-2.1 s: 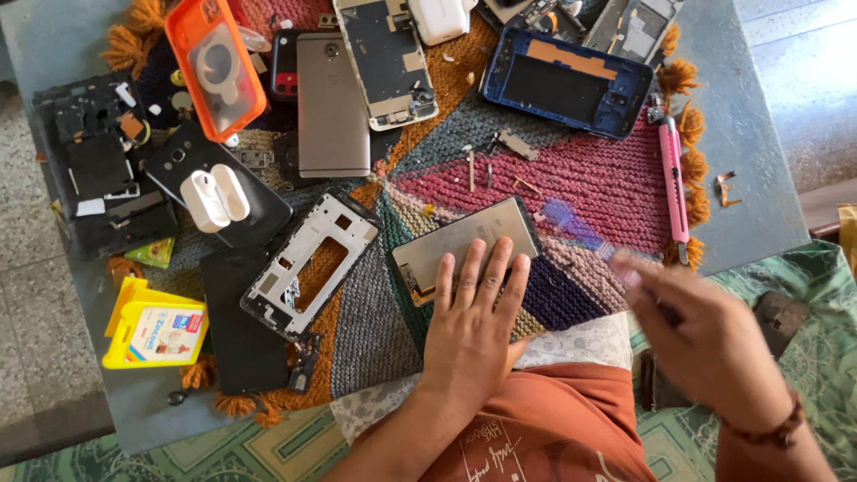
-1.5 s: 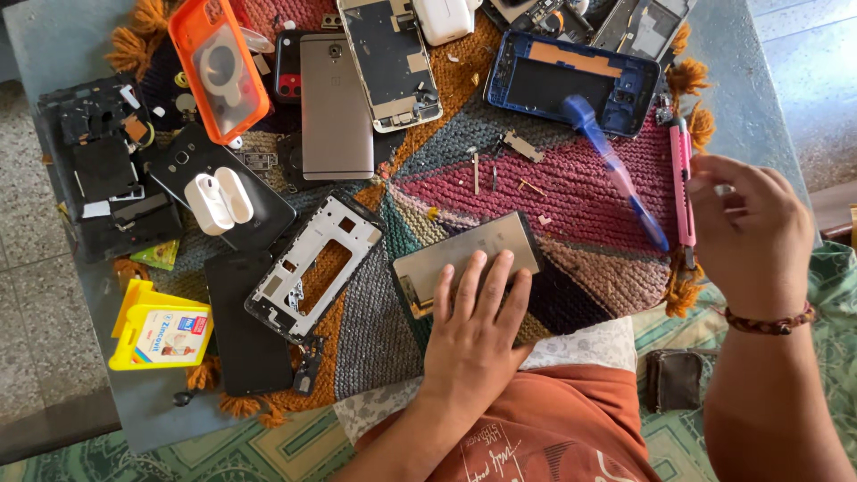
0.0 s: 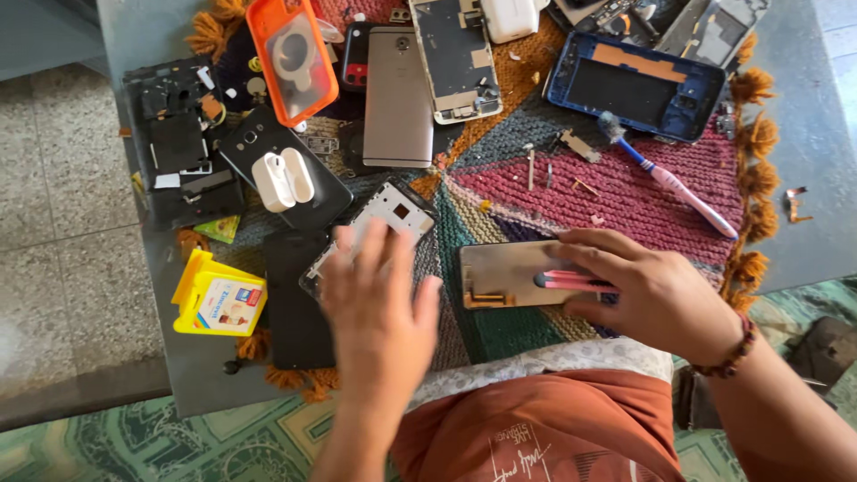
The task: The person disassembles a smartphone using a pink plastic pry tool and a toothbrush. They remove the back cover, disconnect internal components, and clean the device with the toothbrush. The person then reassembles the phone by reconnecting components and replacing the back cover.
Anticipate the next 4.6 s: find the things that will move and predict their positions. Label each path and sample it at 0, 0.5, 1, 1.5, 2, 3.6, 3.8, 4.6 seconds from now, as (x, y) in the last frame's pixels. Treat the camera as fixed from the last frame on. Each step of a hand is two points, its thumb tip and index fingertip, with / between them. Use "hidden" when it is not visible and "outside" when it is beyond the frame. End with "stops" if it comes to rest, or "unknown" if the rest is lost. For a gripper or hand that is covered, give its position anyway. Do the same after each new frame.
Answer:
pink utility knife: (581, 281) (651, 254) (748, 257) (588, 291) (666, 284) (642, 263) stops
phone display panel with black front and metallic back: (533, 273) (607, 248) (622, 203) stops
silver and black phone midframe: (374, 234) (398, 247) (483, 272) stops
left hand: (432, 284)/(404, 236) (421, 283)/(371, 215) (506, 316)/(474, 241) (518, 305)/(481, 243) (515, 303)/(479, 244) (511, 311)/(486, 248) stops
right hand: (568, 313)/(551, 248) (642, 284)/(629, 244) (789, 240)/(725, 253) (582, 301)/(564, 252) (632, 269)/(620, 287) (590, 265)/(613, 262) stops

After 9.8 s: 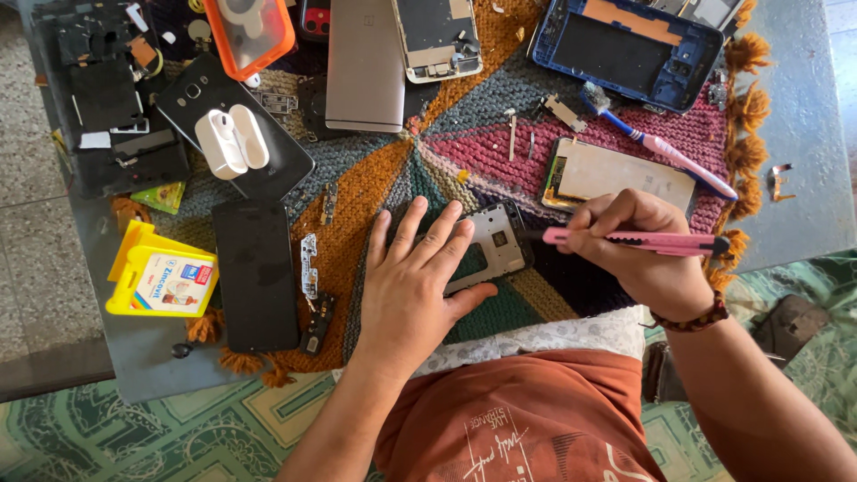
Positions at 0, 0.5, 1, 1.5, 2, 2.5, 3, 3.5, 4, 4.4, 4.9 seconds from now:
right hand: (577, 239)/(601, 236) (578, 239)/(600, 237) (575, 236)/(598, 235) (568, 232)/(593, 231) (570, 232)/(595, 231) (567, 234)/(593, 233) (568, 232)/(593, 232) (567, 233)/(595, 233) (568, 233)/(593, 233) (568, 233)/(592, 232) (594, 226)/(618, 225)

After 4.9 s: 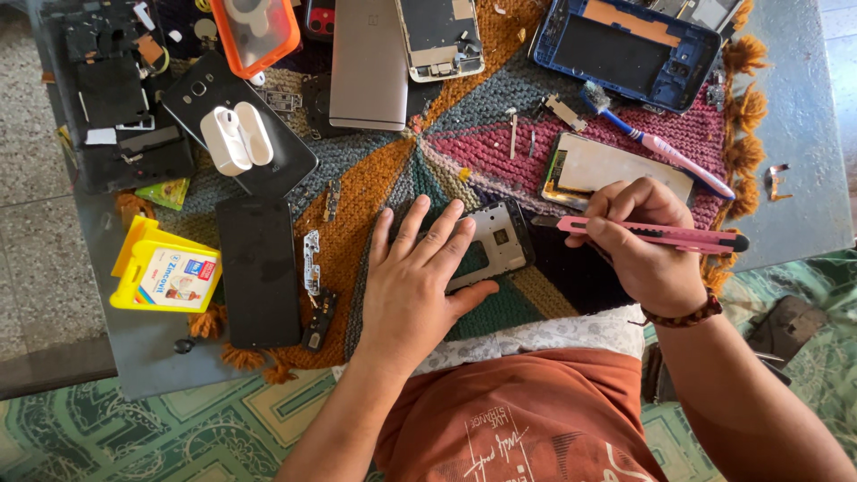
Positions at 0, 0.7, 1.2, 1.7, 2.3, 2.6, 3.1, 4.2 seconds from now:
pink utility knife: (647, 233) (632, 252) (623, 249) (621, 252) (608, 254) (611, 255) (666, 253) (544, 225)
right hand: (594, 224)/(618, 223) (560, 245)/(575, 237) (558, 247)/(570, 238) (566, 250)/(575, 244) (556, 246)/(566, 240) (561, 250)/(572, 245) (606, 237)/(605, 225) (534, 251)/(525, 226)

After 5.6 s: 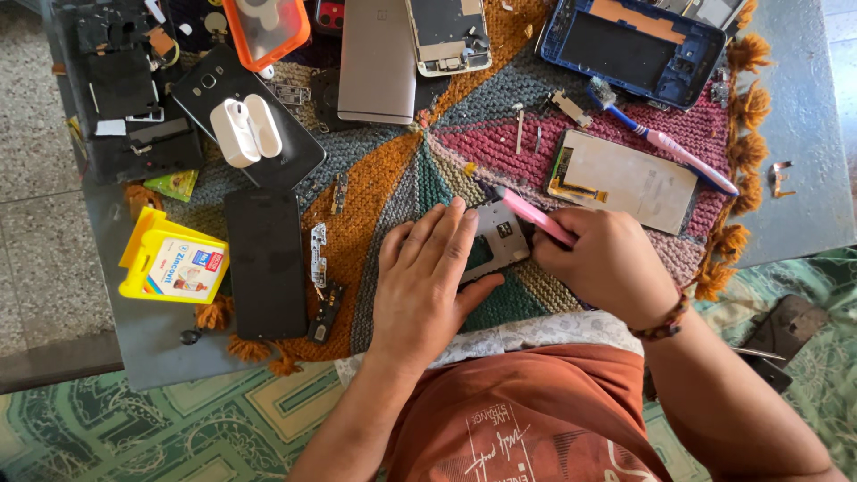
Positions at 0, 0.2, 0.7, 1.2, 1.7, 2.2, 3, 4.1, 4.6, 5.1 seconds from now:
phone display panel with black front and metallic back: (623, 181) (623, 181) (623, 181) (634, 184) (638, 192) (580, 259) (513, 312) (465, 266) (464, 265) (483, 283)
silver and black phone midframe: (471, 246) (470, 246) (480, 242) (471, 267) (471, 267) (471, 267) (471, 267) hidden hidden (472, 293)
left hand: (499, 278)/(470, 211) (499, 279)/(469, 212) (504, 279)/(464, 210) (514, 316)/(485, 215) (442, 311)/(394, 247) (445, 339)/(383, 255) (476, 371)/(445, 273) (430, 318)/(366, 233) (427, 312)/(375, 233) (450, 351)/(365, 261)
right hand: (541, 243)/(555, 245) (556, 233)/(568, 236) (623, 231)/(641, 198) (652, 244)/(698, 166) (654, 246)/(714, 176) (636, 267)/(660, 274) (558, 336)/(542, 295) (506, 304)/(484, 267) (510, 297)/(481, 262) (525, 307)/(498, 261)

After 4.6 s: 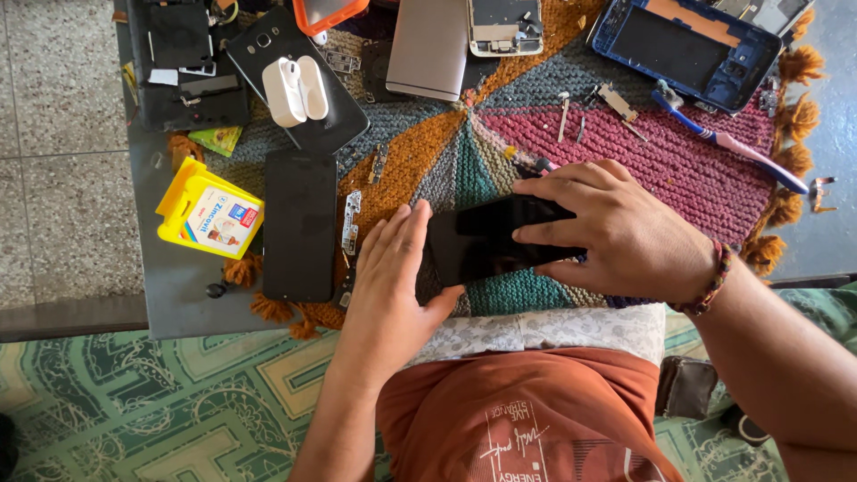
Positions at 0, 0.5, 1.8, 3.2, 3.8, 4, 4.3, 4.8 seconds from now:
phone display panel with black front and metallic back: (506, 237) (530, 249) (531, 258) (505, 271) (503, 267) (505, 268) (505, 282) (505, 294)
left hand: (457, 287)/(419, 199) (483, 322)/(416, 216) (487, 329)/(421, 221) (439, 306)/(377, 242) (434, 295)/(382, 234) (424, 306)/(367, 244) (416, 312)/(356, 247) (438, 311)/(414, 258)
right hand: (545, 277)/(520, 239) (560, 287)/(540, 237) (574, 298)/(548, 258) (533, 299)/(544, 249) (530, 300)/(541, 229) (587, 264)/(585, 206) (598, 265)/(584, 240) (595, 285)/(590, 255)

